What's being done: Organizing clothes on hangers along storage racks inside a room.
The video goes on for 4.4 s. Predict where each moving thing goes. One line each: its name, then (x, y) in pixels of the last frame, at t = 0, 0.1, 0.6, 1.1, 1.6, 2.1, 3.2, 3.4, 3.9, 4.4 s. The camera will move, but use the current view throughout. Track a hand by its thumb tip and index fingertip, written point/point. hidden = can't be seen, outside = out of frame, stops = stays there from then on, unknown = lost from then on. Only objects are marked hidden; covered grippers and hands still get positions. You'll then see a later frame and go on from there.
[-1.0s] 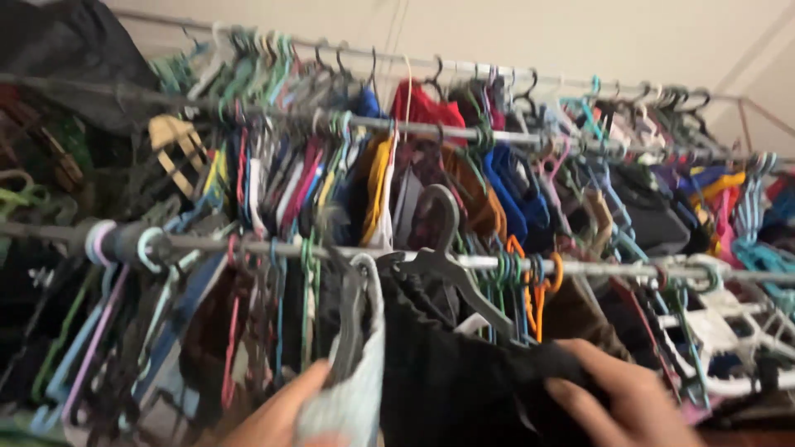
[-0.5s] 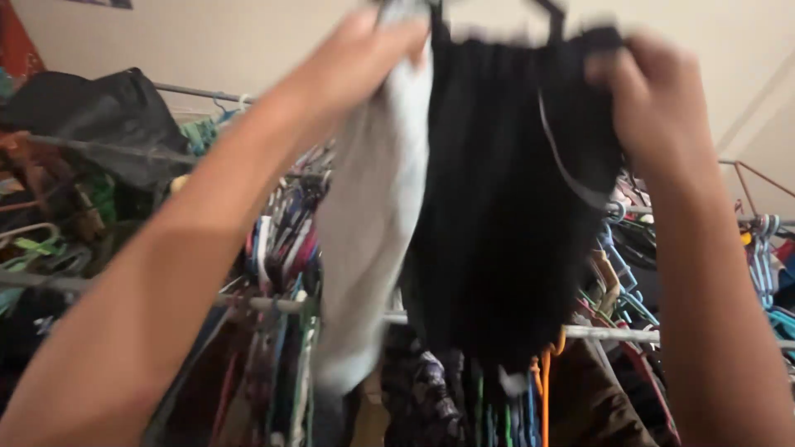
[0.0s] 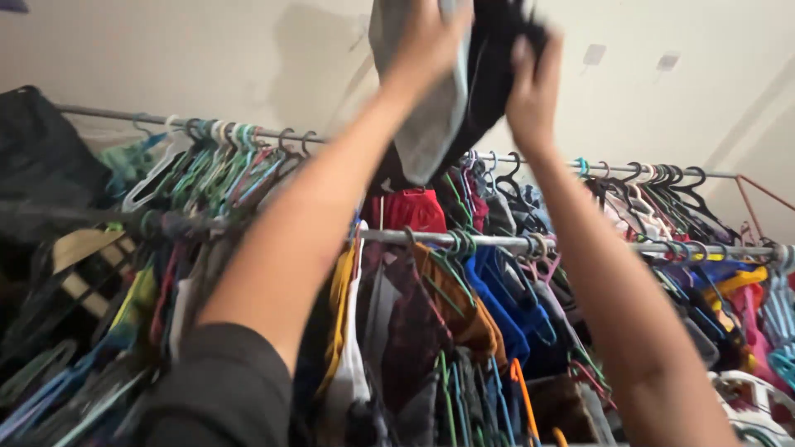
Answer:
light grey shorts on hanger: (422, 93) (427, 111) (464, 206) (409, 212) (369, 205) (387, 189) (398, 182) stops
black shorts on hanger: (491, 75) (497, 108) (499, 198) (436, 199) (443, 189) (427, 211) (423, 175) (428, 167) hidden hidden
purple patterned shorts on hanger: (412, 434) (412, 434) (412, 434) (412, 434) (412, 434) (412, 434) (412, 434) (412, 434) (412, 434) outside
red garment on hanger: (412, 211) (412, 211) (412, 211) (412, 211) (418, 143) (445, 160) stops
blue garment on hanger: (326, 178) (326, 178) (326, 178) (326, 178) (349, 169) (350, 185) stops
left hand: (474, 31)/outside (482, 82)/(450, 42) (477, 180)/(473, 190) (405, 193)/(404, 193) (359, 189)/(352, 183) (413, 208)/(399, 189) (415, 184)/(411, 183) (434, 168)/(428, 168) (479, 294)/(470, 275) outside
right hand: (522, 49)/(531, 32) (517, 106)/(522, 94) (499, 187)/(501, 181) (441, 184)/(448, 182) (452, 181)/(460, 178) (432, 212)/(442, 195) (429, 183)/(427, 181) (439, 177)/(437, 172) (498, 277)/(491, 262) outside

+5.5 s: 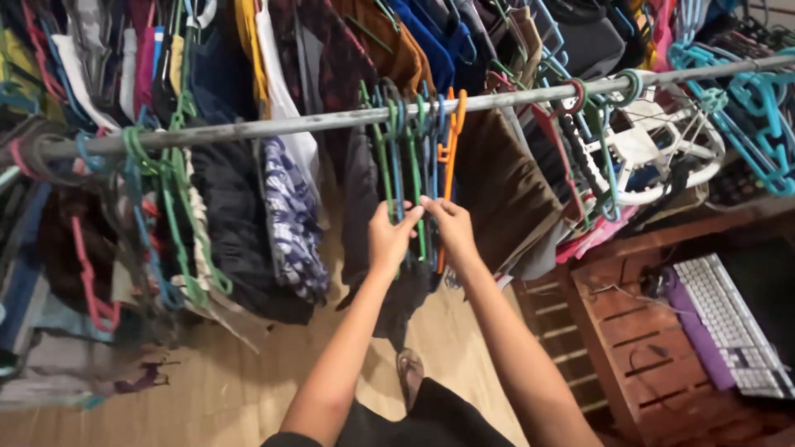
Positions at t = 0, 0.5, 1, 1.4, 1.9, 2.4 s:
dark garment on olive green hanger: (385, 205) (453, 269) (386, 310) (374, 321) outside outside
black garment on blue hanger: (400, 186) (398, 199) (351, 204) (377, 204) (390, 234) (344, 235)
dark garment on bright green hanger: (419, 205) (444, 208) stops
dark jeans on blue hanger: (434, 186) (503, 194) (524, 172) (529, 175) (515, 437) (515, 437)
orange hanger: (448, 174) (489, 148) (531, 120) (559, 138) (541, 264) (541, 264)
left hand: (420, 208)/(409, 207) (402, 211)/(381, 225) (359, 217)/(345, 235) (366, 240)/(346, 232) (328, 255)/(323, 239) (326, 162)/(297, 117)
right hand: (424, 201)/(423, 210) (476, 197)/(490, 206) (528, 155)/(532, 164) (534, 171)/(546, 167) (376, 223)/(388, 203) (337, 124)/(360, 76)

